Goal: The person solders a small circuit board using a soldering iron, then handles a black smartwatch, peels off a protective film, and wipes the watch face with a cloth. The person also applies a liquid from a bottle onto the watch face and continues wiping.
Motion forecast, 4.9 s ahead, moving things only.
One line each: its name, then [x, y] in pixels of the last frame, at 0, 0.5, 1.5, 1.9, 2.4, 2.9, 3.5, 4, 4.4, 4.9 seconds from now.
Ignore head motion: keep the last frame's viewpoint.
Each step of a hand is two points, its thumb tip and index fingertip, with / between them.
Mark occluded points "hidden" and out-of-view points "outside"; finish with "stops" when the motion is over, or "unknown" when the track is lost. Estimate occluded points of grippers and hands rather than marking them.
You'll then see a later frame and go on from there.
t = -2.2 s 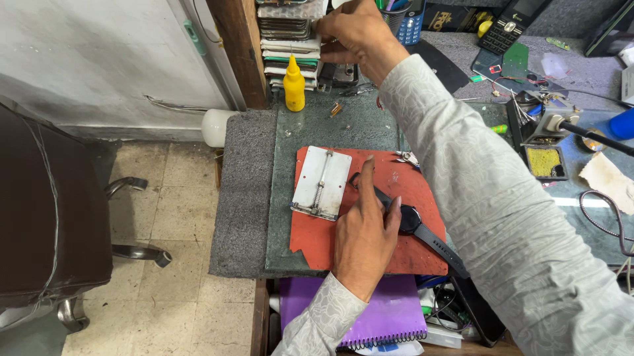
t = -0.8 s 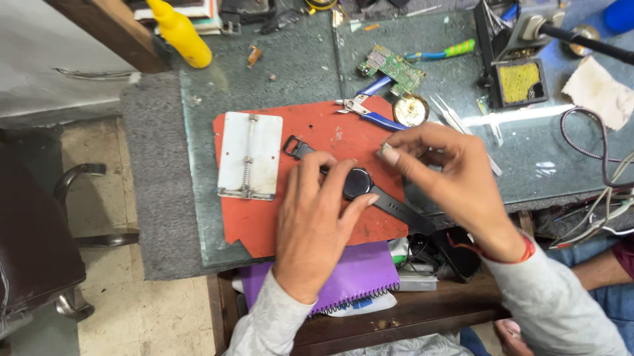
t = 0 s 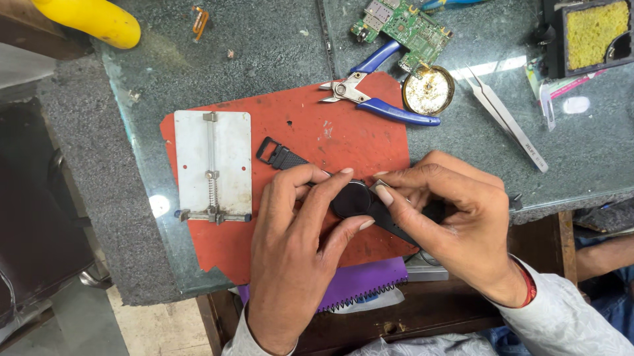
black smartwatch: [353, 200] [308, 200] [295, 200] [306, 207] [303, 205] [309, 209] [331, 223] [365, 236] [354, 215] [353, 206]
small metal razor blade: [379, 185] [398, 201] [403, 221] [404, 229] [392, 223] [409, 240] [398, 236] [397, 225] [390, 204] [376, 192]
left hand: [370, 224]/[347, 170] [320, 223]/[306, 174] [294, 231]/[283, 194] [307, 237]/[293, 201] [305, 235]/[292, 200] [317, 239]/[298, 207] [334, 246]/[322, 207] [369, 261]/[359, 214] [358, 237]/[345, 193] [358, 230]/[347, 181]
right hand: [386, 193]/[383, 175] [386, 209]/[386, 190] [387, 245]/[390, 226] [396, 242]/[404, 221] [393, 240]/[392, 223] [405, 255]/[409, 239] [396, 252]/[399, 235] [398, 237]/[399, 217] [392, 211]/[392, 192] [386, 201]/[386, 180]

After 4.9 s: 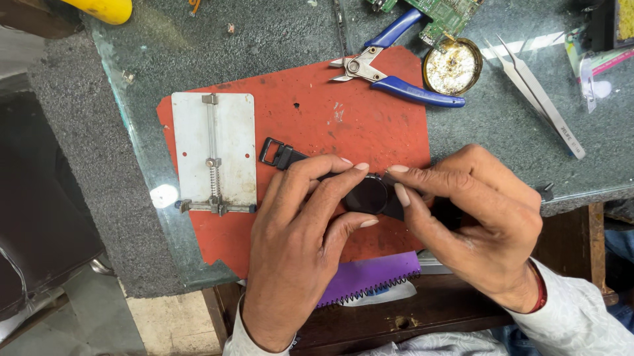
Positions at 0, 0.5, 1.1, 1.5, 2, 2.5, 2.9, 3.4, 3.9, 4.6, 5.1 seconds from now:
black smartwatch: [367, 195] [365, 198] [366, 199] [367, 201] [367, 206] [371, 216] [376, 221] [376, 221] [374, 222] [378, 235] [383, 233]
left hand: [371, 221]/[360, 167] [367, 221]/[358, 169] [372, 221]/[361, 171] [376, 223]/[362, 175] [376, 226]/[363, 180] [383, 236]/[364, 190] [387, 246]/[369, 197] [389, 247]/[374, 192] [386, 248]/[369, 196] [391, 260]/[371, 206] [387, 260]/[374, 207]
right hand: [404, 189]/[405, 165] [402, 191]/[399, 169] [401, 192]/[397, 168] [401, 194]/[398, 173] [404, 198]/[397, 177] [406, 209]/[402, 185] [414, 215]/[406, 191] [413, 215]/[406, 191] [411, 217]/[403, 192] [414, 229]/[403, 202] [419, 230]/[411, 202]

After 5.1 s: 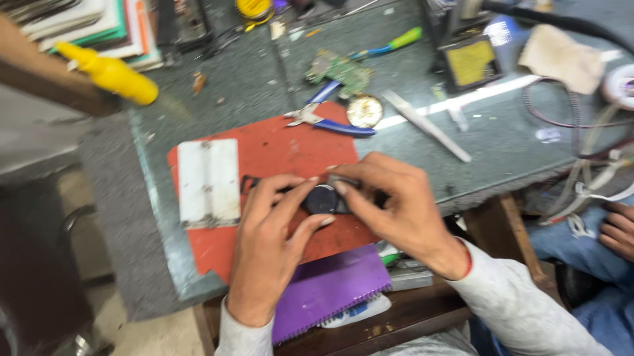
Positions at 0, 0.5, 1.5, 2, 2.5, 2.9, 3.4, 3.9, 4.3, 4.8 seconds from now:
black smartwatch: [322, 199] [314, 206] [320, 212] [312, 213] [314, 212] [314, 213] [315, 213] [311, 212] [310, 212] [322, 217]
small metal razor blade: [338, 179] [336, 183] [355, 184] stops
left hand: [328, 220]/[312, 180] [329, 231]/[315, 191] [339, 239]/[322, 203] [332, 240]/[313, 202] [333, 237]/[314, 197] [334, 238]/[317, 198] [336, 239]/[318, 197] [329, 237]/[315, 197] [330, 240]/[312, 199] [337, 249]/[319, 208]
right hand: [343, 190]/[334, 171] [353, 189]/[344, 178] [377, 191]/[374, 175] unknown

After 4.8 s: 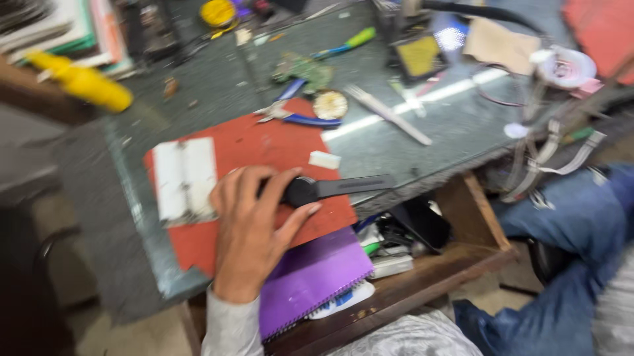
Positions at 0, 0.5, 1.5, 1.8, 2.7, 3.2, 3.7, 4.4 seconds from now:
black smartwatch: [300, 192] [309, 186] stops
small metal razor blade: [324, 160] [324, 160] [319, 154] [308, 147] [315, 154] [326, 159] [328, 163] [325, 167]
brown bottle with white label: hidden hidden [249, 170] [246, 164] [259, 154] [228, 116] [220, 112] [220, 112]
left hand: [314, 211]/[295, 175] [321, 208]/[279, 157] [260, 186]/[232, 148] [244, 186]/[239, 141] [251, 175]/[267, 135] [263, 131]/[216, 100] [250, 148]/[166, 132] [321, 200]/[294, 161]

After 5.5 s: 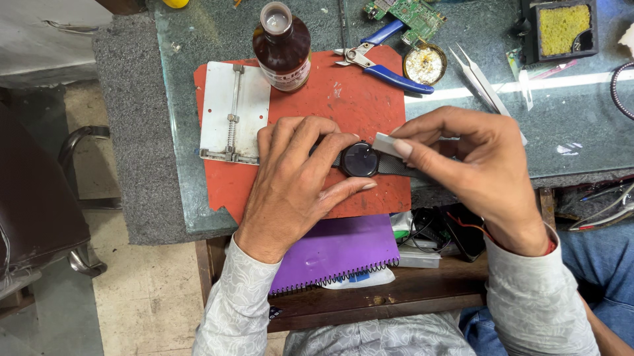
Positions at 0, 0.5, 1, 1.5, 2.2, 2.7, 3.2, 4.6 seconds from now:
small metal razor blade: [388, 145] [399, 95] [275, 2] [248, 26] [392, 138] [383, 141] [380, 140] [381, 155]
left hand: [369, 191]/[352, 141] [368, 193]/[348, 143] [364, 196]/[344, 146] [360, 195]/[339, 149] [365, 192]/[348, 141] stops
right hand: [403, 149]/[400, 136] [415, 89]/[413, 81] outside [304, 33]/[285, 25] [401, 145]/[394, 129] [388, 149]/[382, 133] [386, 148]/[380, 130] [384, 166]/[383, 143]

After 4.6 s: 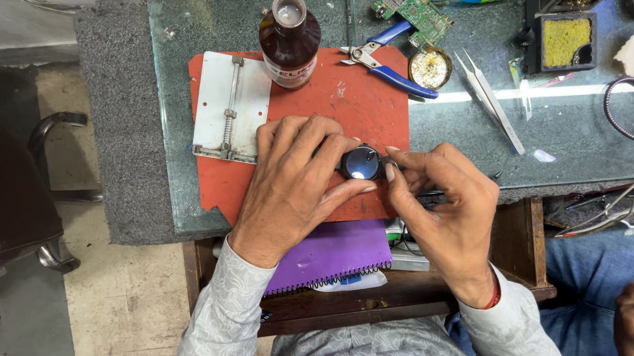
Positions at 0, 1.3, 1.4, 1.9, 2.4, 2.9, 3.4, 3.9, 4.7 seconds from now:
small metal razor blade: [388, 162] [389, 143] [386, 135] [379, 139] [376, 139] [375, 140] [374, 141] [374, 142] [379, 142]
right hand: [391, 174]/[392, 150] [399, 149]/[399, 129] [397, 142]/[395, 128] [389, 147]/[387, 134] [387, 148]/[385, 133] [388, 150]/[384, 134] [387, 152]/[381, 135] [387, 153]/[382, 136] [389, 148]/[386, 136]

